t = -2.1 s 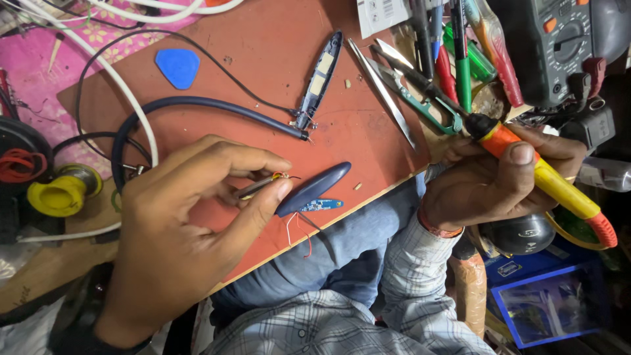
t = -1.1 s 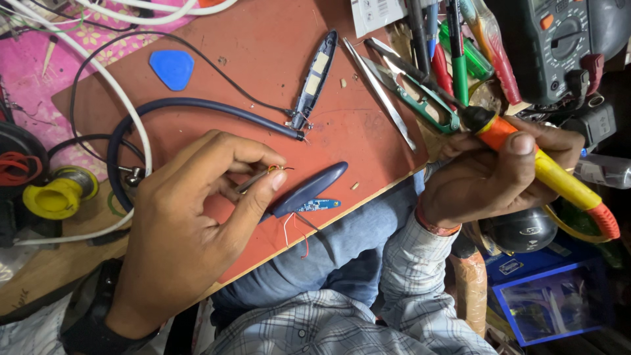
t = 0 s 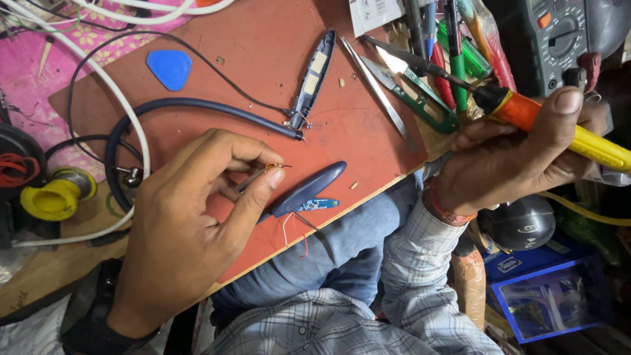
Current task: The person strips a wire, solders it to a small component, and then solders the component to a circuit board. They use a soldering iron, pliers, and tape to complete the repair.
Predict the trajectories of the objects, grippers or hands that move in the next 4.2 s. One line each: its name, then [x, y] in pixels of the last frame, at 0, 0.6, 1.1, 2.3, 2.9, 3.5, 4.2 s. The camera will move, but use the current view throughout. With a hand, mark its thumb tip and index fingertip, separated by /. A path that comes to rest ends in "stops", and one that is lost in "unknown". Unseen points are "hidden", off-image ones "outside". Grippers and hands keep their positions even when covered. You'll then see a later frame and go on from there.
orange and yellow soldering iron: [511, 106] [507, 107] [507, 109] [506, 111] [483, 203] [470, 204] [470, 202]
small silver battery with yellow tape: [255, 177] [255, 177] hidden [255, 177] [277, 176] [282, 167] [282, 167]
right hand: [576, 105]/[536, 133] [572, 104]/[536, 129] [571, 104]/[528, 133] [561, 118]/[537, 130] [496, 208]/[515, 195] [485, 208]/[513, 202] [476, 204]/[511, 201]

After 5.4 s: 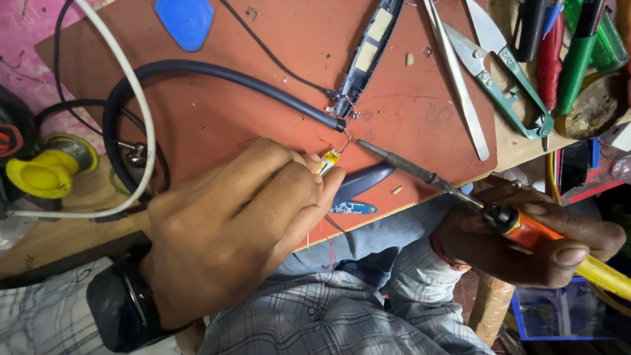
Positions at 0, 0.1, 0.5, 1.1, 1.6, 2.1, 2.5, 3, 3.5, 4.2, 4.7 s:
orange and yellow soldering iron: [509, 222] [508, 222] [507, 220] [532, 238] [503, 221] [500, 213] [500, 211] [503, 212] [503, 210] [511, 221] [502, 211]
small silver battery with yellow tape: [324, 166] [324, 165] [324, 165] [322, 181] [321, 172] stops
left hand: [336, 184]/[309, 185] [336, 186]/[309, 182] [337, 186]/[311, 181] [332, 191]/[298, 207] [329, 182]/[309, 185] [336, 185]/[315, 183] stops
right hand: [516, 209]/[588, 254] [492, 209]/[576, 249] [494, 207]/[580, 253] [556, 251]/[616, 258] [485, 216]/[578, 235] [469, 213]/[569, 236] [469, 210]/[572, 237] [473, 212]/[575, 242] [467, 212]/[572, 238] [572, 255]/[547, 207] [471, 214]/[571, 238]

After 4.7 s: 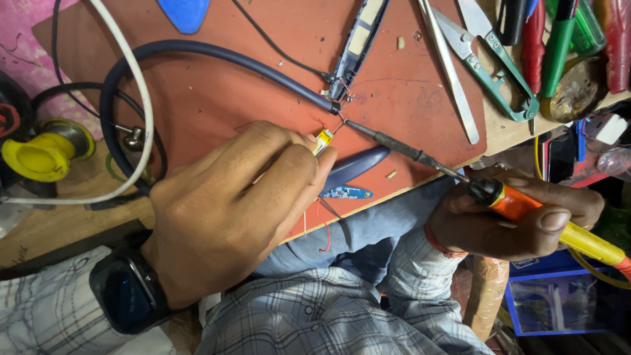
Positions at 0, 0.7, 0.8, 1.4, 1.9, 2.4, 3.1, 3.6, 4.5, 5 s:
orange and yellow soldering iron: [495, 194] [497, 198] [499, 200] [497, 195] [500, 200] [499, 194] [503, 194] [513, 196] [544, 212] hidden
small silver battery with yellow tape: [320, 144] [321, 144] [322, 144] [321, 144] [321, 144] [321, 144] [320, 144] [321, 144] [322, 144] [307, 144]
left hand: [333, 158]/[314, 154] [333, 161]/[315, 155] [333, 162]/[315, 153] [335, 162]/[316, 154] [336, 161]/[315, 154] [333, 162]/[316, 155] [333, 163]/[313, 157] [333, 160]/[317, 154] [334, 163]/[314, 159] [311, 160]/[291, 159]
right hand: [465, 199]/[561, 216] [517, 220]/[556, 196] [567, 232]/[529, 178] [463, 201]/[562, 218] [505, 222]/[553, 200] [559, 222]/[531, 178] [576, 221]/[522, 183] [558, 225]/[543, 175] [578, 263]/[556, 202] outside/[611, 240]

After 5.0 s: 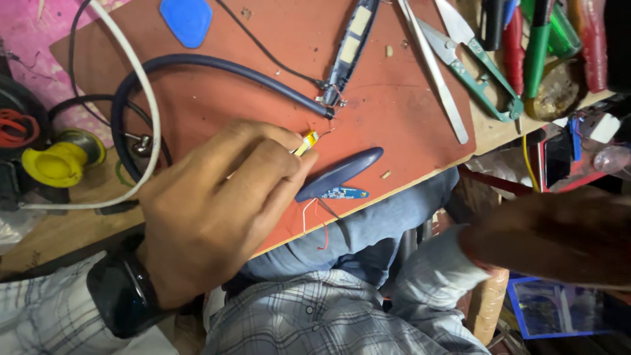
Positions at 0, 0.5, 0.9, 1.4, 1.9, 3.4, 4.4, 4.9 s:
small silver battery with yellow tape: [304, 146] [292, 154] [290, 155] [292, 150] [290, 142] [305, 125] stops
green-handled thread snips: [471, 65] [471, 65] [471, 65] [471, 65] [559, 134] [377, 179] [378, 182] [410, 165]
left hand: [307, 161]/[289, 160] [302, 153]/[286, 146] [299, 152]/[284, 150] [300, 149]/[283, 145] [307, 139]/[291, 119] [298, 132]/[286, 116] [301, 136]/[283, 121] [300, 138]/[290, 115]
right hand: outside/[602, 235] outside outside [539, 105]/[569, 98] [513, 174]/[550, 150] [401, 170]/[358, 200] [398, 181]/[354, 201] [417, 187]/[394, 164]

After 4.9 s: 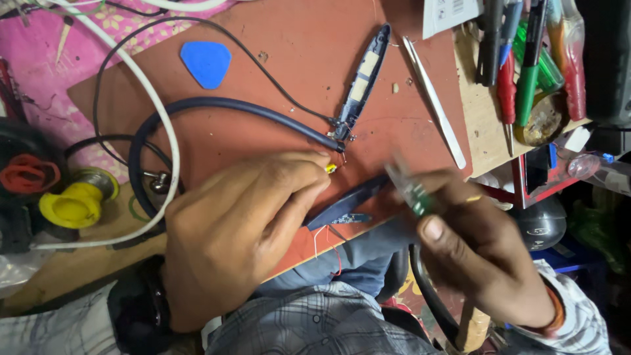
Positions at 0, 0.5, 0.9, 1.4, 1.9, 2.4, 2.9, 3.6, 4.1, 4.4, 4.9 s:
small silver battery with yellow tape: [328, 170] [333, 169] [337, 169] [342, 169] [341, 172] [342, 171] [340, 171] [341, 174] [344, 175] hidden hidden
green-handled thread snips: [414, 195] [440, 113] [445, 101] [445, 101] [445, 101] [445, 101] [445, 101] [445, 101] [444, 110] [521, 148] [400, 181]
left hand: [318, 181]/[312, 164] [315, 191]/[328, 170] [311, 188]/[332, 167] [322, 190]/[330, 168] [329, 189]/[333, 171] [325, 190]/[330, 171] [323, 187]/[328, 171] [322, 187]/[326, 176] [320, 182]/[334, 167] stops
right hand: [423, 217]/[398, 191] [441, 139]/[475, 98] [362, 172]/[370, 156] [370, 151]/[372, 144] [365, 166]/[368, 152] [354, 165]/[357, 157] [481, 265]/[454, 200] [594, 220]/[593, 218] [446, 148]/[488, 119] [502, 165]/[518, 155] [422, 185]/[404, 181]

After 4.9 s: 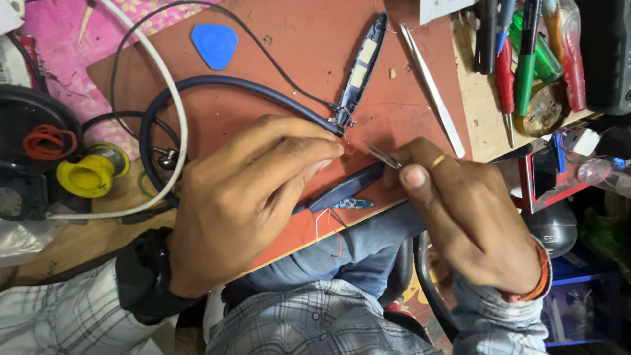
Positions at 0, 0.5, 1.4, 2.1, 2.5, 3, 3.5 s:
green-handled thread snips: [396, 166] [389, 161] [390, 160] [391, 159] [391, 158] [391, 161] [461, 147]
left hand: [313, 163]/[328, 145] [320, 154]/[338, 137] [319, 160]/[333, 144] stops
right hand: [417, 169]/[401, 168] [406, 159]/[400, 175] [407, 159]/[397, 178] [407, 160]/[395, 176] [406, 161]/[395, 167] [404, 162]/[397, 159] [438, 143]/[456, 117]

